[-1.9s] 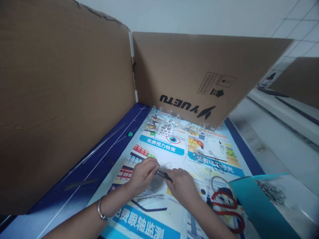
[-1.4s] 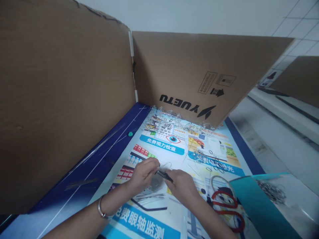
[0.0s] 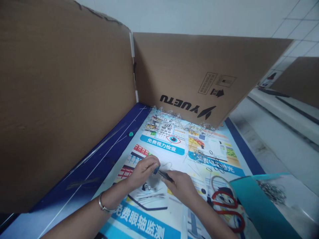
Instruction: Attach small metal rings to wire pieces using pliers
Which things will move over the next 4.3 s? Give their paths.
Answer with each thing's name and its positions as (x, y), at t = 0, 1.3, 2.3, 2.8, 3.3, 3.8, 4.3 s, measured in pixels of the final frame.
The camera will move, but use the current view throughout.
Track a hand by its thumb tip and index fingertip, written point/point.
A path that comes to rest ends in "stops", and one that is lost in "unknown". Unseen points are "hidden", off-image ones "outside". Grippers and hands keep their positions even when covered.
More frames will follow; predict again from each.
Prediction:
black needle-nose pliers: (166, 176) (179, 167) (175, 165) (176, 163) (171, 164) (168, 165) (170, 168)
thin wire piece with small metal rings: (163, 167) (162, 166) (162, 165) (163, 161) (159, 165) (157, 169) (157, 168)
left hand: (158, 164)/(159, 169) (156, 161)/(154, 168) (156, 162)/(154, 168) (156, 161)/(157, 162) (157, 161)/(157, 167) stops
right hand: (164, 179)/(164, 178) (182, 169)/(184, 170) (184, 168)/(181, 169) (183, 168)/(181, 169) (180, 168)/(176, 164) (176, 167)/(172, 162) (168, 171)/(172, 178)

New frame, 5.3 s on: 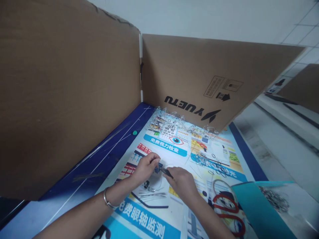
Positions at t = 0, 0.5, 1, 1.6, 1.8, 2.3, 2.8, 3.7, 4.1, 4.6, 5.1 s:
black needle-nose pliers: (166, 172) (170, 169) (173, 167) (184, 162) (183, 162) (182, 164) (179, 167) (178, 172) (178, 172) (178, 173) (186, 168)
thin wire piece with small metal rings: (159, 167) (160, 168) (163, 169) (173, 161) (174, 159) (170, 161) (170, 168) (167, 176) (167, 176) (166, 177) (169, 164)
left hand: (158, 160)/(159, 163) (161, 162)/(162, 164) (165, 165)/(162, 167) (175, 155)/(172, 157) (174, 153)/(173, 156) (174, 155)/(173, 158) (177, 159)/(176, 162) (177, 164)/(176, 167) (178, 165)/(175, 168) (178, 168)/(175, 170) (170, 153)/(168, 156)
right hand: (165, 175)/(167, 174) (167, 173)/(173, 180) (171, 170)/(174, 176) (182, 165)/(186, 167) (182, 167)/(188, 167) (180, 168)/(187, 170) (178, 171)/(184, 173) (177, 176)/(186, 184) (176, 176)/(187, 183) (175, 177)/(183, 183) (186, 171)/(193, 175)

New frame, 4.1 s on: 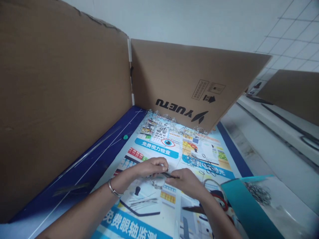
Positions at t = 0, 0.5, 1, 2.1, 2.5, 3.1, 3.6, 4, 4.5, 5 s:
black needle-nose pliers: (169, 175) (169, 176) (177, 170) (171, 164) (174, 162) (171, 170) (170, 170) (170, 168) (169, 170) (168, 171)
thin wire piece with small metal rings: (157, 181) (157, 181) (159, 167) (163, 168) (163, 169) (160, 172) stops
left hand: (168, 168)/(166, 171) (168, 171)/(165, 173) (161, 156)/(159, 159) (163, 158)/(162, 162) (164, 159)/(163, 163) (164, 159)/(162, 162) (160, 153)/(157, 159) (165, 158)/(163, 162) (166, 158)/(167, 165) (163, 154)/(164, 162)
right hand: (167, 180)/(178, 186) (166, 180)/(174, 186) (178, 173)/(184, 177) (167, 168)/(171, 173) (170, 166)/(173, 172) (169, 174)/(176, 182) (168, 174)/(171, 183) (169, 174)/(171, 182) (168, 176)/(176, 184) (167, 176)/(169, 185)

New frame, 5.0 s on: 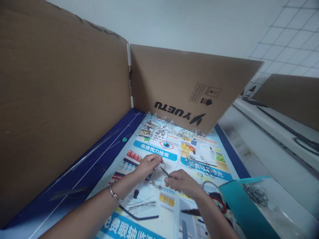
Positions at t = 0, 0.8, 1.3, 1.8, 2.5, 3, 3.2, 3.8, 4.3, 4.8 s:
black needle-nose pliers: (167, 174) (168, 173) (168, 173) (168, 173) (168, 171) (169, 172) (176, 173) (166, 171) (166, 170) (168, 174)
right hand: (165, 179)/(167, 187) (168, 178)/(176, 186) (167, 177)/(174, 185) (167, 177)/(173, 185) (167, 176)/(174, 187) (169, 176)/(176, 185) (175, 175)/(181, 182) (169, 174)/(172, 174) (168, 173)/(171, 173) (170, 176)/(173, 179)

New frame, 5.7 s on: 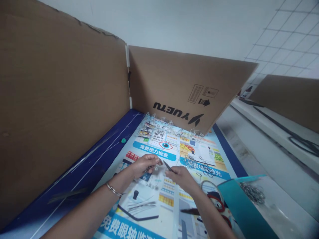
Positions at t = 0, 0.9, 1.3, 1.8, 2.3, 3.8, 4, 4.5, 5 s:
left hand: (159, 159)/(159, 165) (161, 158)/(159, 163) (162, 161)/(160, 165) (161, 166)/(160, 168) (161, 162)/(159, 164) stops

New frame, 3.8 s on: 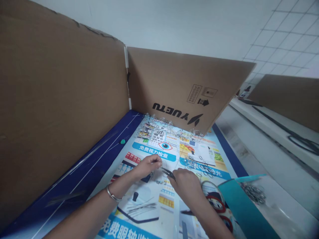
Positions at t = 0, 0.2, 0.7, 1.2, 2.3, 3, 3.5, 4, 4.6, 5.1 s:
right hand: (171, 176)/(175, 179) (171, 176)/(175, 179) (171, 177)/(175, 179) (171, 177)/(175, 180) (166, 173)/(169, 180) (166, 173)/(170, 179) (173, 175)/(174, 178) (174, 176)/(174, 178) (175, 178)/(175, 180) (178, 180)/(176, 182)

